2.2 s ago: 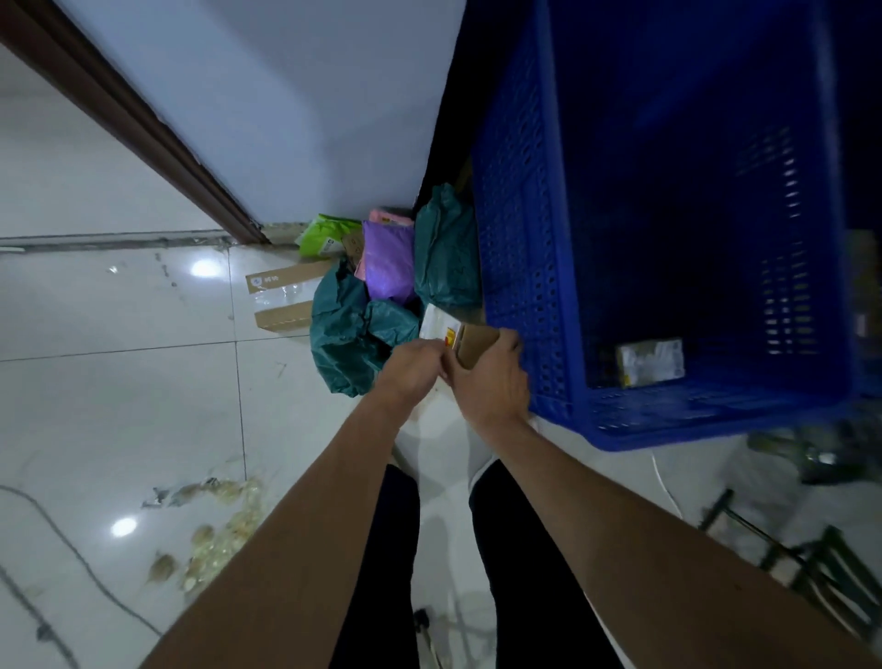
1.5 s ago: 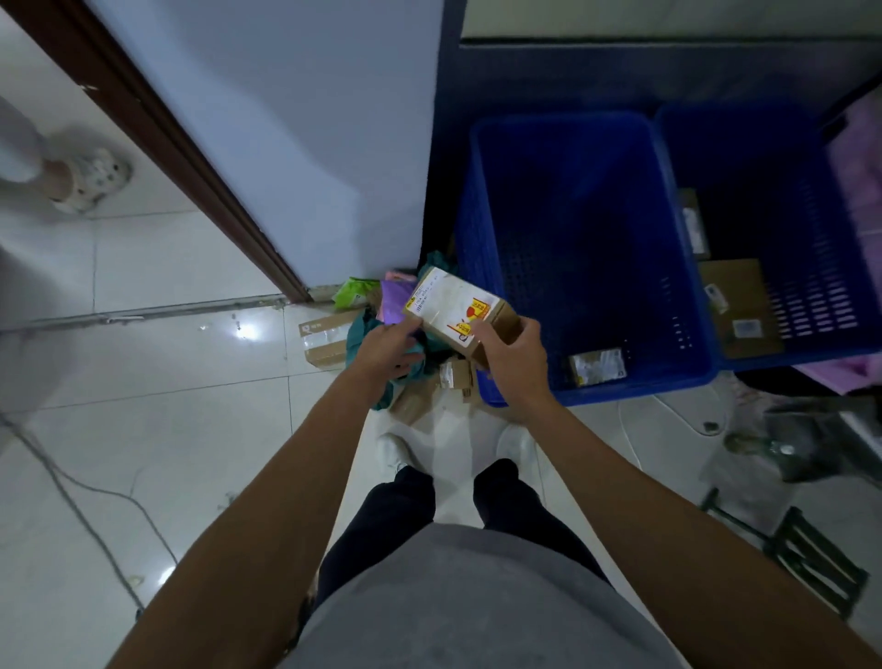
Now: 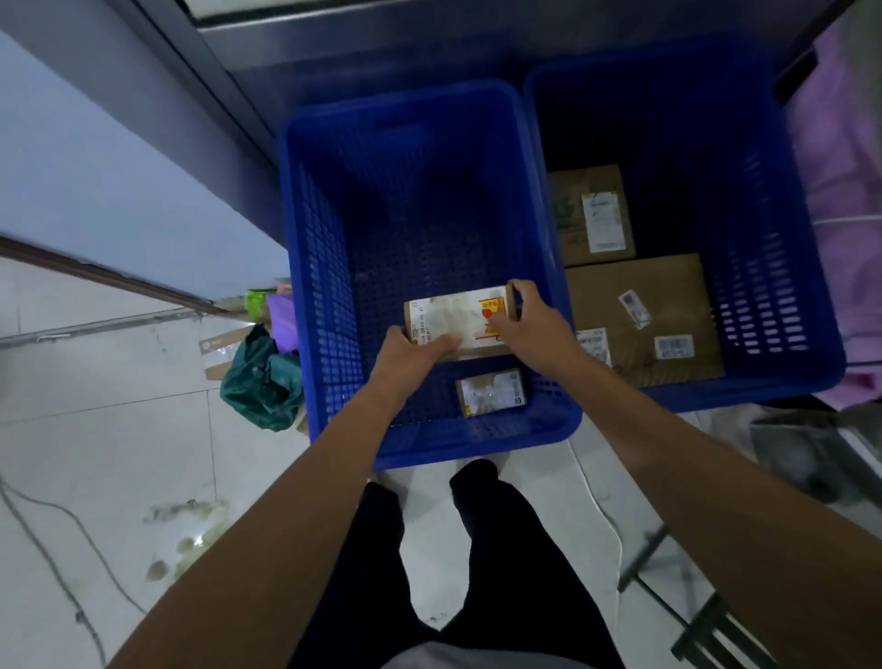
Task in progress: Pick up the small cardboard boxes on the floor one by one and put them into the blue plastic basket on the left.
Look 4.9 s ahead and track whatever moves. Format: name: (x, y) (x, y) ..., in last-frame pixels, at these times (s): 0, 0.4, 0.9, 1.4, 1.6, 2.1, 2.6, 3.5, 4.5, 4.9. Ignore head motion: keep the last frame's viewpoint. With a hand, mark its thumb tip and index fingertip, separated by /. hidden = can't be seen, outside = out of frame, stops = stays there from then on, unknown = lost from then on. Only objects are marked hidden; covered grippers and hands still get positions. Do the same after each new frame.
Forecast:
small cardboard box with yellow and red sticker: (459, 323) (459, 317) (479, 355) (477, 358) (473, 354) (477, 357) (478, 357) (486, 354) stops
left hand: (459, 331)/(419, 331) (447, 313)/(431, 323) (461, 356)/(458, 361) (463, 356)/(465, 364) (462, 353)/(462, 356) (460, 374)/(466, 375) (465, 373)/(465, 376) (437, 369)/(426, 367) (201, 423)/(208, 435) (155, 423)/(169, 430)
right hand: (489, 312)/(509, 282) (473, 304)/(492, 285) (484, 346)/(495, 330) (465, 353)/(474, 329) (465, 342)/(473, 325) (468, 352)/(471, 340) (480, 348)/(484, 333) (463, 385)/(467, 353) (292, 413)/(302, 422) (216, 448)/(235, 453)

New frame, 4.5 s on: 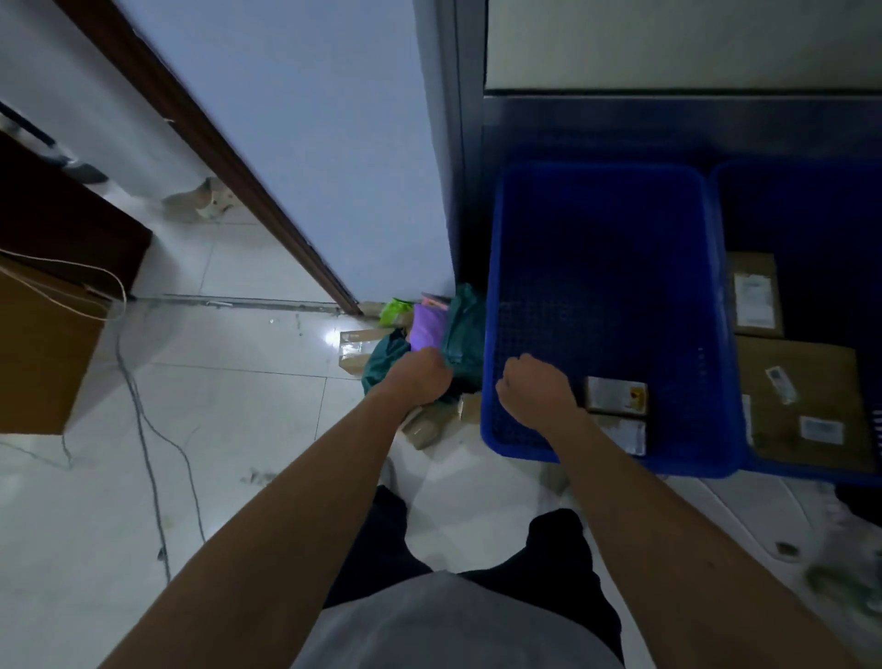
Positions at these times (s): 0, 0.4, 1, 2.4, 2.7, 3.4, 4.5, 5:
small cardboard box marked 3-4: (470, 407) (470, 407) (470, 407) (410, 376) (393, 343) (465, 322) (577, 336) (626, 342)
left hand: (441, 368)/(436, 381) (375, 369)/(376, 379) (427, 409)/(432, 421) (400, 400)/(407, 409) (378, 366)/(387, 374) (441, 291)/(434, 299) (544, 311)/(531, 311) (593, 333)/(586, 330)
right hand: (509, 379)/(516, 389) (424, 398)/(432, 408) (433, 427)/(457, 412) (400, 394)/(440, 356) (382, 379)/(434, 335) (454, 384)/(512, 317) (589, 385)/(627, 320) (641, 372)/(660, 320)

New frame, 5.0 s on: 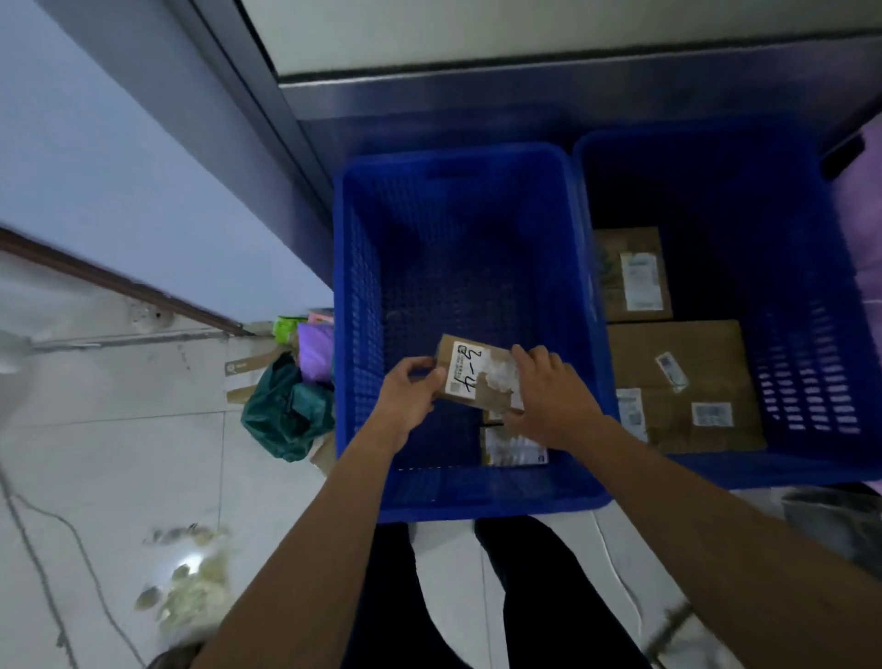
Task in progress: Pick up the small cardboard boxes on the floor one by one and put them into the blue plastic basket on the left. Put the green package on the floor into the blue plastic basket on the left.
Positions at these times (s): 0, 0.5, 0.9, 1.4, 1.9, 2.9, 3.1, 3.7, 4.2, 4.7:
small cardboard box marked 3-4: (481, 375) (492, 349) (501, 357) (507, 369) (507, 370) (517, 366) stops
left hand: (442, 371)/(436, 366) (465, 346)/(458, 344) (486, 366)/(484, 360) (497, 383)/(495, 373) (498, 384)/(481, 400) (479, 347)/(469, 357) (469, 335)/(453, 346) (342, 391)/(345, 393) (115, 484)/(114, 499) (152, 508)/(156, 512)
right hand: (499, 410)/(518, 342) (506, 380)/(507, 326) (514, 380)/(509, 336) (507, 379)/(514, 349) (507, 375)/(515, 352) (487, 374)/(505, 334) (490, 360)/(505, 325) (405, 412)/(425, 414) (230, 536)/(253, 533) (254, 521)/(274, 511)

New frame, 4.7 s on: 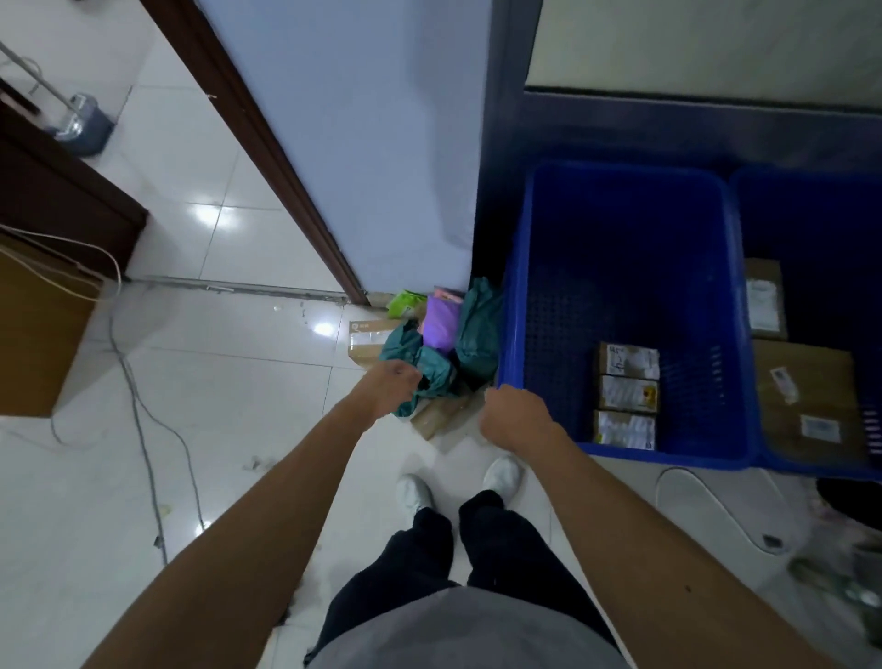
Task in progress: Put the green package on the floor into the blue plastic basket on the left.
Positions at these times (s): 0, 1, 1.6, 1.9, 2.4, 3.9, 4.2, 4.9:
green plastic package with white label: (434, 371) (434, 371) (429, 365) (431, 359) (444, 317) (725, 256) (785, 250) (780, 230)
left hand: (417, 381)/(417, 386) (420, 394)/(419, 383) (421, 381)/(420, 380) (413, 361)/(416, 364) (424, 299)/(428, 295) (789, 116)/(812, 127) (861, 84)/(827, 115) (843, 192)/(760, 217)
right hand: (489, 408)/(494, 408) (439, 396)/(436, 381) (443, 368)/(442, 367) (445, 354)/(448, 357) (448, 334)/(478, 297) (745, 270)/(727, 262) (839, 241)/(802, 258) (828, 210)/(794, 225)

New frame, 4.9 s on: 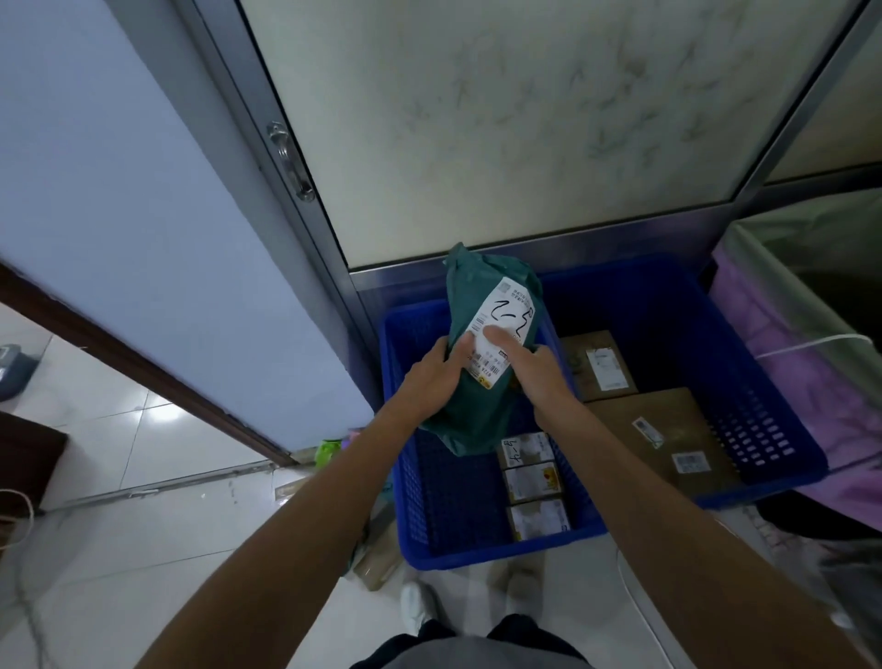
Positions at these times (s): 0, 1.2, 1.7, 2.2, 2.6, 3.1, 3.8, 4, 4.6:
green plastic package with white label: (488, 348) (429, 398) (461, 449) (471, 498) (467, 506) (470, 522) (473, 526) (474, 527) (465, 527)
left hand: (476, 329)/(471, 343) (426, 420)/(423, 390) (441, 488)/(426, 426) (441, 512)/(436, 479) (434, 514)/(433, 489) (434, 519)/(431, 517) (440, 524)/(436, 515) (443, 532)/(440, 513) (458, 529)/(453, 500)
right hand: (487, 336)/(487, 345) (457, 432)/(443, 352) (492, 463)/(475, 417) (492, 522)/(488, 476) (489, 525)/(484, 483) (491, 537)/(483, 497) (491, 534)/(488, 502) (493, 527)/(492, 503) (497, 510)/(499, 492)

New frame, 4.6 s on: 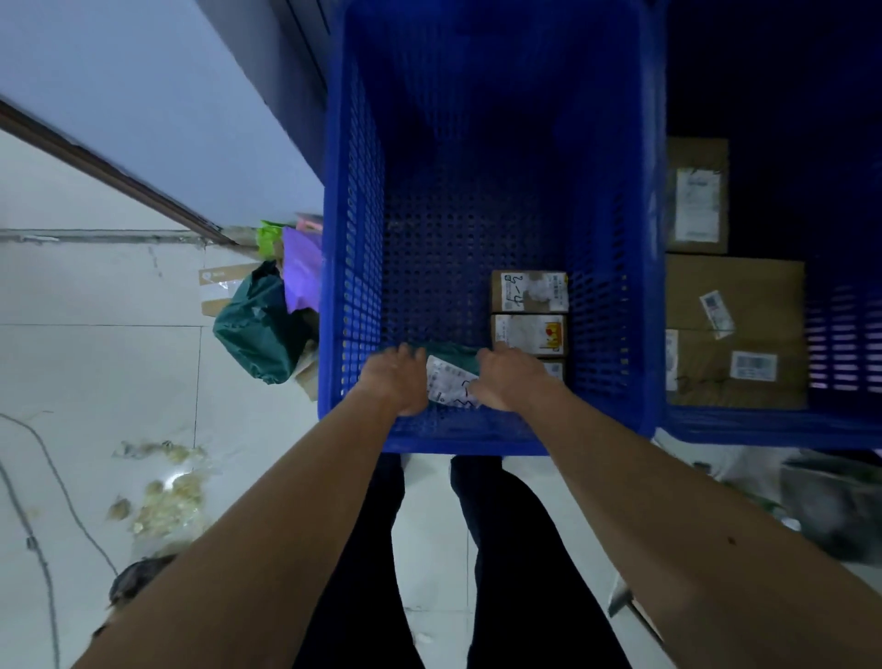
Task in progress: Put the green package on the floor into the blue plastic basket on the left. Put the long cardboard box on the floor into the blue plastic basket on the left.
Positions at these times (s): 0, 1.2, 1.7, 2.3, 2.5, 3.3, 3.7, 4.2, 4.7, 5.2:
long plain cardboard box: (309, 378) (309, 378) (309, 378) (309, 378) (309, 378) (320, 374) (286, 386) (119, 393) outside (72, 246)
left hand: (413, 391)/(416, 349) (157, 408)/(173, 410) (75, 403)/(93, 406) (222, 399)/(226, 401) (260, 405)/(262, 405) (302, 394)/(302, 390) (267, 408)/(269, 411) (74, 413)/(97, 418) outside outside
right hand: (474, 381)/(483, 353) (269, 418)/(277, 445) (162, 453)/(153, 478) (274, 391)/(299, 382) (296, 384)/(313, 377) (335, 348)/(354, 337) (304, 352)/(326, 336) (161, 365)/(198, 331) outside/(64, 284) (332, 227)/(412, 166)

